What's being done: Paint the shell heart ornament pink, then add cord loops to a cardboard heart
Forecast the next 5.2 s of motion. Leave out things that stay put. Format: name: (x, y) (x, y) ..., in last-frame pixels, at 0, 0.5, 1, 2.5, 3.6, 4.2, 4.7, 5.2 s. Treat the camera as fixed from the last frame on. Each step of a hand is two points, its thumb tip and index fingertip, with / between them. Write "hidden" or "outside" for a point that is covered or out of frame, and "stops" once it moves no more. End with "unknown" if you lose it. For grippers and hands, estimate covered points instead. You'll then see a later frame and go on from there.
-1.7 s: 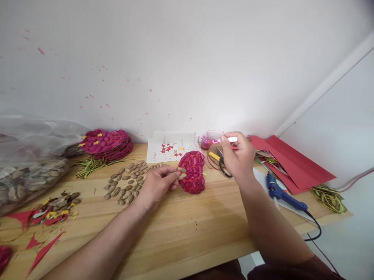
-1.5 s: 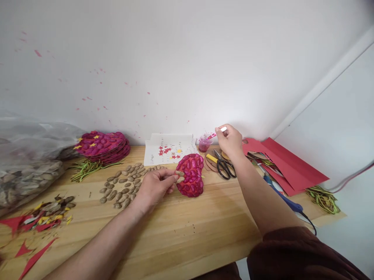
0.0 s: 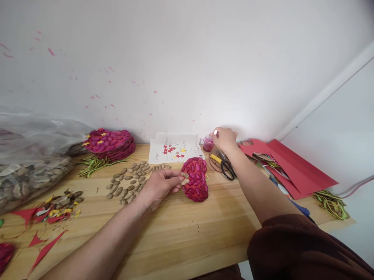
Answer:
pink shell heart ornament: (195, 179) (193, 175) (193, 172) (194, 173) (188, 171) (188, 169) (187, 162) (187, 162)
white-handled paintbrush: (214, 135) (224, 135) (201, 167) (199, 168) stops
left hand: (189, 179)/(185, 179) (186, 174)/(184, 173) (187, 173)/(186, 170) (185, 174)/(186, 170) (186, 179)/(185, 177) (187, 177)/(183, 178) (185, 173)/(181, 173) (183, 173)/(180, 173)
right hand: (211, 134)/(213, 136) (221, 132)/(221, 135) (203, 165)/(202, 165) (200, 166)/(199, 168) (197, 166)/(197, 170) (197, 168)/(197, 170) stops

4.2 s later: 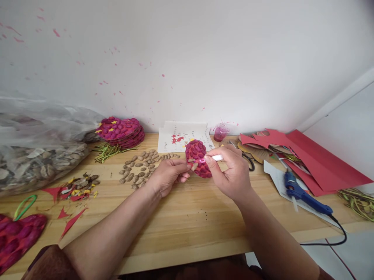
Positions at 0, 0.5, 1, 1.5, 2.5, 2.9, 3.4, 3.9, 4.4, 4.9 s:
pink shell heart ornament: (198, 158) (197, 151) (197, 151) (198, 152) (202, 150) (202, 148) (204, 149) (205, 150) stops
white-handled paintbrush: (211, 159) (209, 160) (212, 159) (209, 158) (214, 153) (213, 156) (216, 155) (214, 157) (215, 154) (216, 153)
left hand: (197, 167)/(193, 167) (195, 162)/(191, 162) (193, 162)/(190, 162) (193, 161)/(189, 161) (196, 162)/(193, 160) (192, 162)/(196, 161) (190, 162)/(196, 160) stops
right hand: (208, 157)/(208, 160) (207, 159)/(205, 161) (208, 159)/(207, 160) (212, 156)/(210, 157) (217, 153)/(215, 154) (216, 156)/(213, 156) (218, 155)/(216, 155) (217, 156)/(213, 157) (219, 153)/(217, 153) (219, 153)/(216, 154)

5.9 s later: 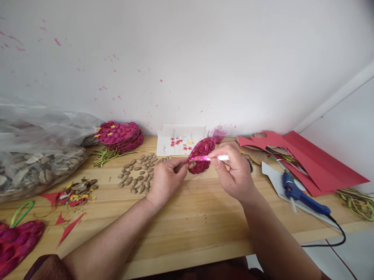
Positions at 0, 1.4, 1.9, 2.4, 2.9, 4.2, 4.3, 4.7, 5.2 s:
white-handled paintbrush: (210, 158) (206, 159) (207, 159) (206, 161) (209, 157) (225, 124) (223, 126) (225, 124) (226, 138)
right hand: (214, 158)/(211, 159) (211, 158)/(208, 159) (208, 160)/(205, 161) (208, 161)/(205, 161) (209, 160)/(206, 159) (222, 123)/(224, 127) (220, 126)/(222, 130) (222, 123)/(223, 128) (229, 133)/(227, 137)

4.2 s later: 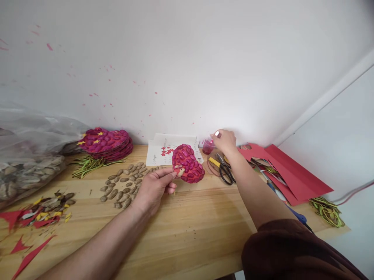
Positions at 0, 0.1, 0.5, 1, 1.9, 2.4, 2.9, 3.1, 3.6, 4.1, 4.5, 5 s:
pink shell heart ornament: (188, 163) (188, 163) (188, 165) (189, 165) (189, 167) (190, 167) (192, 174) (193, 175) (193, 175) (192, 174) (192, 175) (190, 180)
white-handled paintbrush: (214, 136) (213, 138) (214, 136) (215, 151) (198, 172) (198, 171) (200, 170) (201, 170) (200, 170) (197, 176) (201, 172) (198, 174)
left hand: (183, 173)/(179, 172) (183, 173)/(179, 171) (184, 173)/(179, 172) (184, 174)/(181, 173) (186, 176)/(184, 175) (186, 177)/(184, 176) (186, 177)/(184, 175) (186, 177)/(184, 175) (185, 178)/(184, 175) (184, 177)/(184, 175) (185, 178)/(184, 175) (188, 183)/(187, 180)
right hand: (212, 135)/(213, 139) (210, 137)/(212, 141) (211, 135)/(213, 139) (217, 146)/(216, 150) (199, 171)/(197, 171) (201, 170)/(199, 169) (202, 170)/(201, 168) (202, 169)/(201, 168) (203, 169)/(202, 168) (196, 174)/(195, 175) (202, 171)/(201, 171) (198, 172)/(197, 174)

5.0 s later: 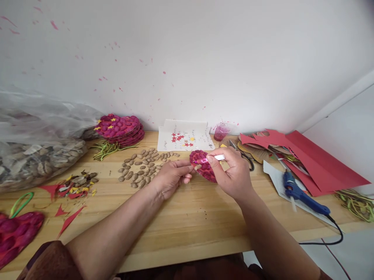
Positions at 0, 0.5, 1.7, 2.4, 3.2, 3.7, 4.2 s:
pink shell heart ornament: (202, 165) (201, 157) (200, 152) (201, 150) stops

